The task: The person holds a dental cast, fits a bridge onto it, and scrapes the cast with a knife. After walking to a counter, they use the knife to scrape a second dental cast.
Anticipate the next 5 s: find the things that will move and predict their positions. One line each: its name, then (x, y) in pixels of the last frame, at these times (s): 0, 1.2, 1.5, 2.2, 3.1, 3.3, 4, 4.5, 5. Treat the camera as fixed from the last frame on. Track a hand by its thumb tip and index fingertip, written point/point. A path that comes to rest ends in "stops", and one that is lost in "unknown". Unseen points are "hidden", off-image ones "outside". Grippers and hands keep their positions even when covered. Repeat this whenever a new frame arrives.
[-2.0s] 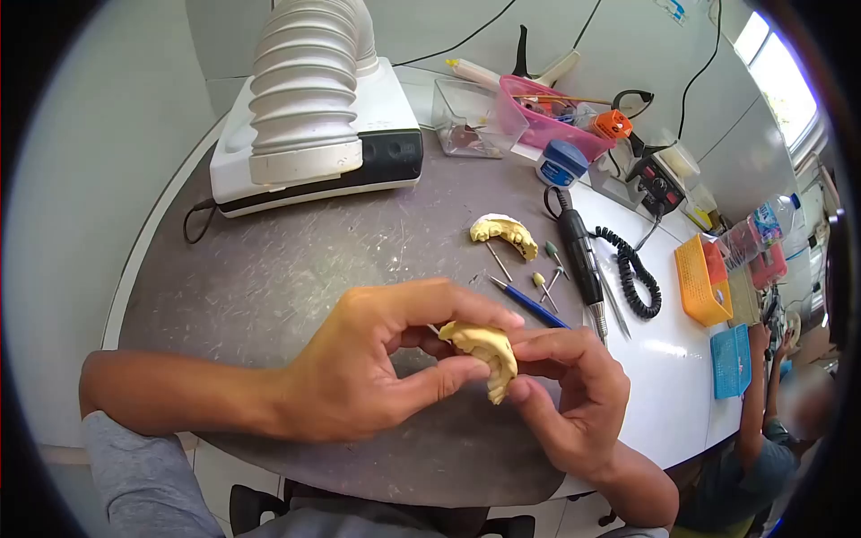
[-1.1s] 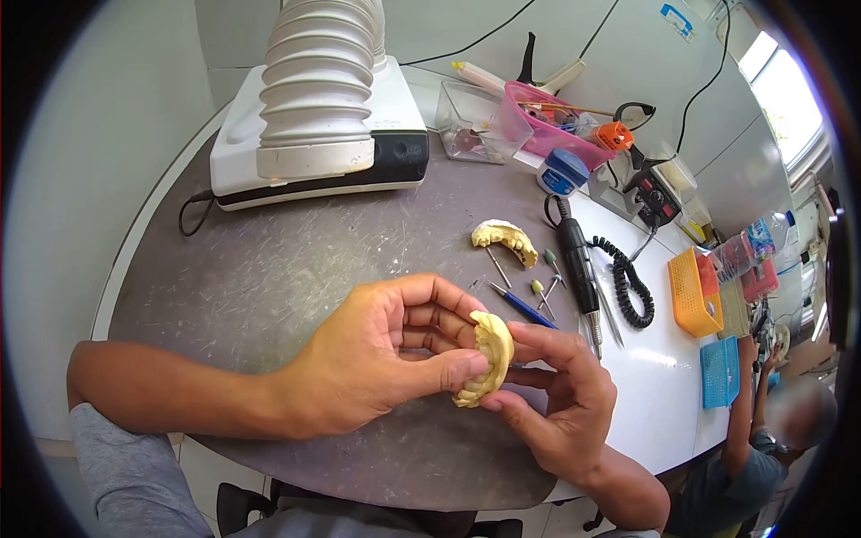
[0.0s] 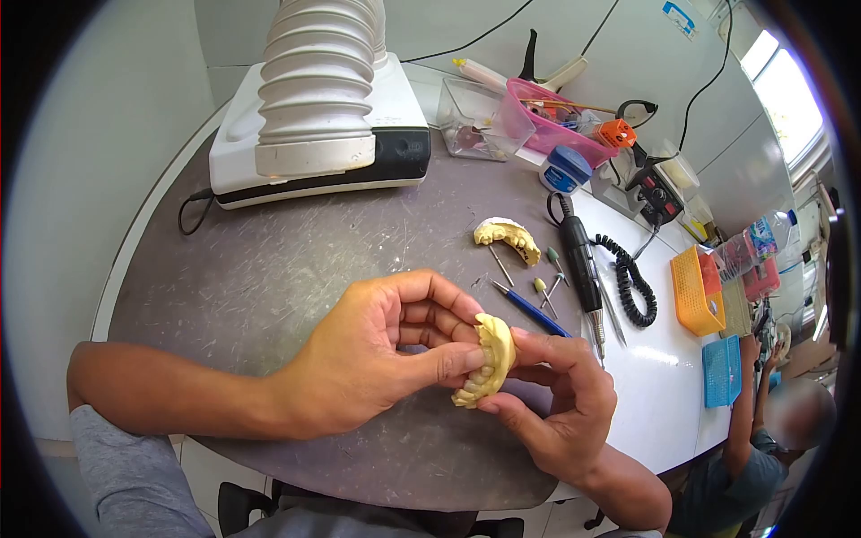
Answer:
yellow full-arch dental cast: (494, 358) (492, 359) (493, 355) (497, 353) (498, 356) (495, 357) (519, 347) (482, 354) (478, 368)
tooth-colored dental bridge: (480, 369) (479, 371) (482, 369) (488, 364) (490, 364) (487, 365) (510, 361) (492, 349) (486, 364)
left hand: (476, 361)/(474, 319) (479, 365)/(479, 314) (481, 377)/(482, 315) (477, 367)/(479, 316) (478, 371)/(481, 328) (477, 362)/(478, 321) (486, 437)/(498, 333) (428, 348)/(487, 302) (433, 378)/(482, 330)
right hand: (478, 408)/(507, 336) (480, 400)/(509, 331) (484, 398)/(513, 326) (488, 403)/(517, 328) (486, 404)/(523, 330) (484, 404)/(518, 331) (508, 384)/(546, 287) (504, 385)/(534, 335) (492, 401)/(511, 358)

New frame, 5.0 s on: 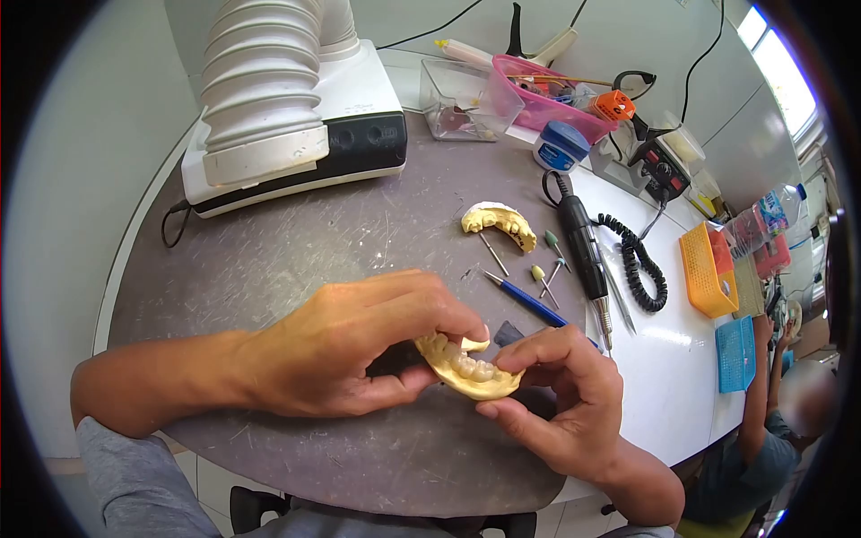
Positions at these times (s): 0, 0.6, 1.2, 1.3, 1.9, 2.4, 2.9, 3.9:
left hand: (419, 382)/(466, 331) (428, 394)/(457, 347) (423, 395)/(461, 359) (421, 396)/(459, 361) (425, 394)/(468, 349) (426, 397)/(456, 360) (423, 386)/(465, 359) (446, 407)/(476, 403)

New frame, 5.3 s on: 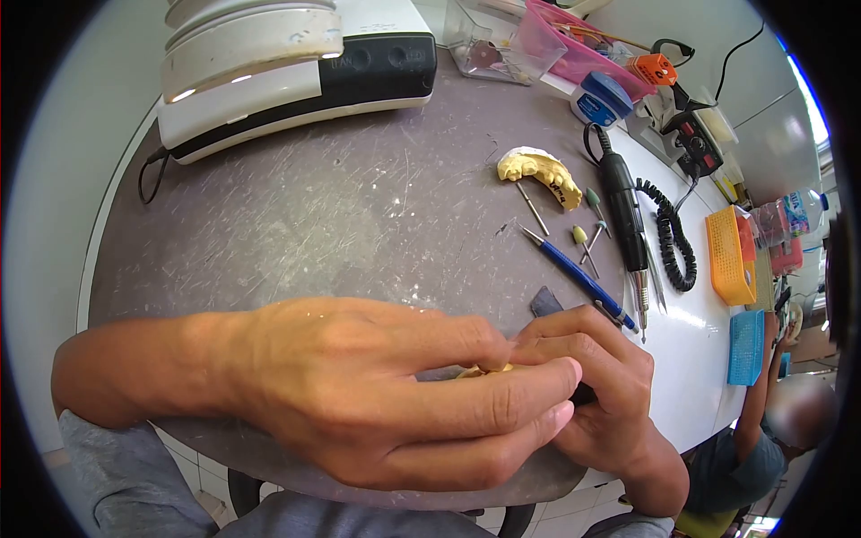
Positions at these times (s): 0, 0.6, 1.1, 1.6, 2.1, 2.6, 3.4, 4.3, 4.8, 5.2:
yellow full-arch dental cast: (482, 371) (483, 352) (483, 338) (499, 333) (529, 327) (510, 297) (528, 324) (526, 324) (523, 333) (520, 334)
tooth-colored dental bridge: hidden hidden (518, 353) (507, 353) (545, 337) (528, 322) hidden (543, 352) (530, 362) (529, 363)
left hand: (489, 413)/(528, 411) (487, 402)/(522, 397) (439, 357)/(514, 280) (450, 351)/(483, 339) (498, 359)/(472, 205) (507, 357)/(506, 231) (519, 391)/(524, 249) (512, 389)/(518, 251) (515, 384)/(518, 251) unknown
right hand: (511, 383)/(515, 350) (510, 381)/(517, 351) (518, 375)/(531, 326) (520, 370)/(534, 338) (554, 383)/(583, 295) (517, 376)/(544, 326) (538, 371)/(532, 334) (554, 360)/(544, 322) (555, 365)/(534, 348) (548, 372)/(527, 357)

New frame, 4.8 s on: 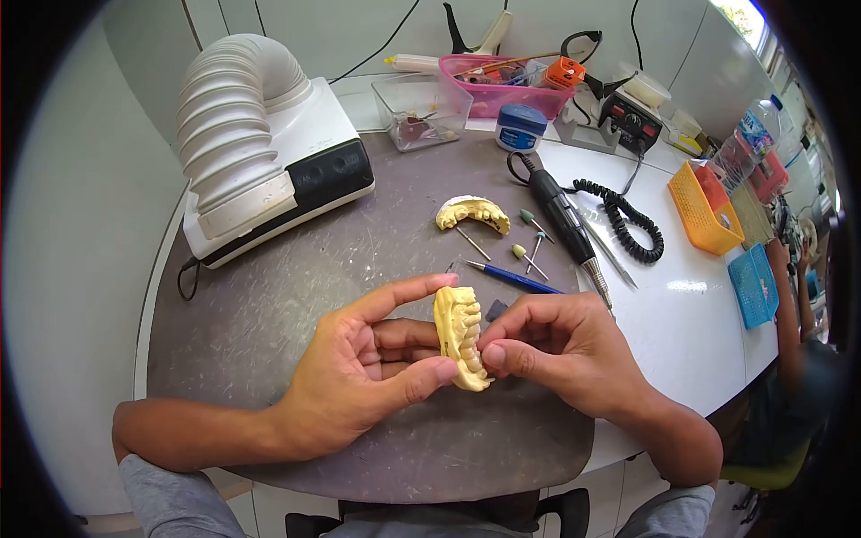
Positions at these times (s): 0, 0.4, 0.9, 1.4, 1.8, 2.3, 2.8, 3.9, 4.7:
yellow full-arch dental cast: (459, 335) (459, 336) (461, 339) (465, 343) (465, 343) (467, 343) (468, 350) (460, 325) (486, 367)
tooth-colored dental bridge: (474, 355) (473, 356) (474, 358) (478, 362) (479, 362) (482, 362) (479, 368) (442, 345) (459, 361)
right hand: (488, 352)/(480, 346) (484, 358)/(475, 353) (486, 355)/(479, 348) (487, 352)/(484, 345) (485, 355)/(486, 346) (486, 360)/(485, 349) (485, 361)/(486, 350) (458, 398)/(474, 281) (458, 427)/(494, 323)

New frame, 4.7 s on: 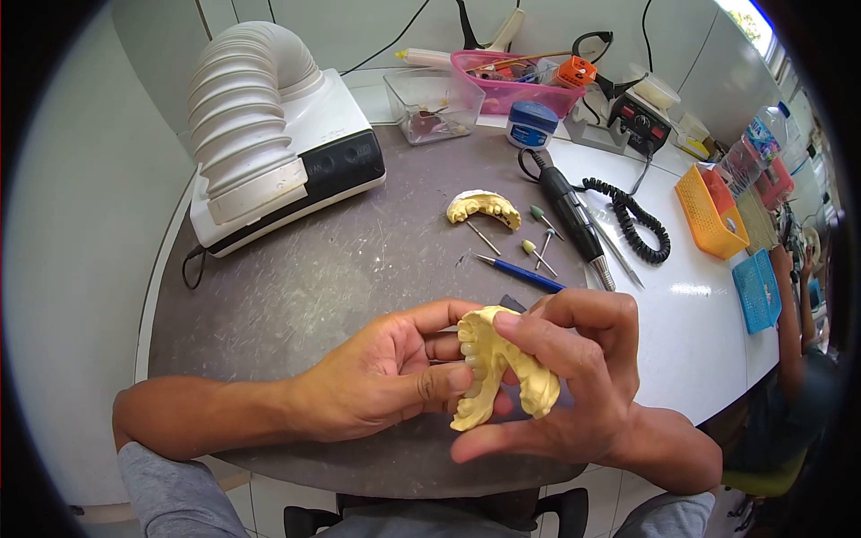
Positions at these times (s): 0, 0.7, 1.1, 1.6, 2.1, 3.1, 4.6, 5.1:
yellow full-arch dental cast: (498, 360) (483, 349) (479, 353) (479, 356) (481, 318) (474, 325) stops
tooth-colored dental bridge: (470, 354) (458, 352) (453, 356) (453, 359) (477, 339) (493, 342) stops
left hand: (470, 364)/(502, 320) (449, 344)/(497, 326) (447, 340)/(495, 328) (448, 344)/(490, 328) (443, 325)/(464, 272) (461, 362)/(461, 281) stops
right hand: (467, 421)/(510, 315) (510, 407)/(534, 332) (500, 418)/(527, 344) (506, 421)/(524, 342) (522, 316)/(517, 277) (485, 367)/(497, 340) (502, 346)/(503, 319) (493, 354)/(494, 326)

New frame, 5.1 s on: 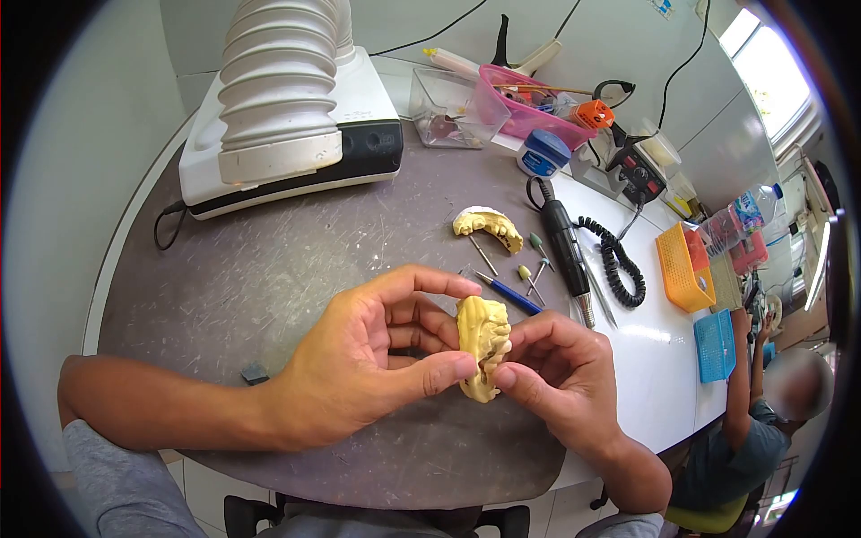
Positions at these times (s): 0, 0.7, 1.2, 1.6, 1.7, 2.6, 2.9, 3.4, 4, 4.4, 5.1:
yellow full-arch dental cast: (482, 344) (482, 345) (482, 345) (482, 346) (481, 347) (481, 345) (481, 347) (479, 346) (482, 348) (467, 331) (456, 338)
tooth-colored dental bridge: (500, 358) (498, 364) (497, 364) (498, 362) (497, 363) (498, 361) (495, 364) (491, 361) (491, 365) (478, 350) (468, 358)
left hand: (471, 374)/(474, 295) (471, 375)/(475, 297) (473, 378)/(477, 298) (473, 379)/(477, 297) (471, 380)/(477, 297) (468, 377)/(475, 299) (470, 377)/(476, 302) (465, 376)/(474, 298) (468, 379)/(475, 301) (463, 368)/(459, 282) (435, 379)/(458, 345)
right hand: (496, 374)/(496, 346) (491, 380)/(491, 349) (495, 377)/(494, 344) (495, 376)/(499, 346) (495, 376)/(498, 345) (495, 375)/(496, 345) (493, 379)/(492, 346) (498, 367)/(495, 340) (493, 371)/(492, 354) (480, 386)/(492, 343) (481, 383)/(489, 346)

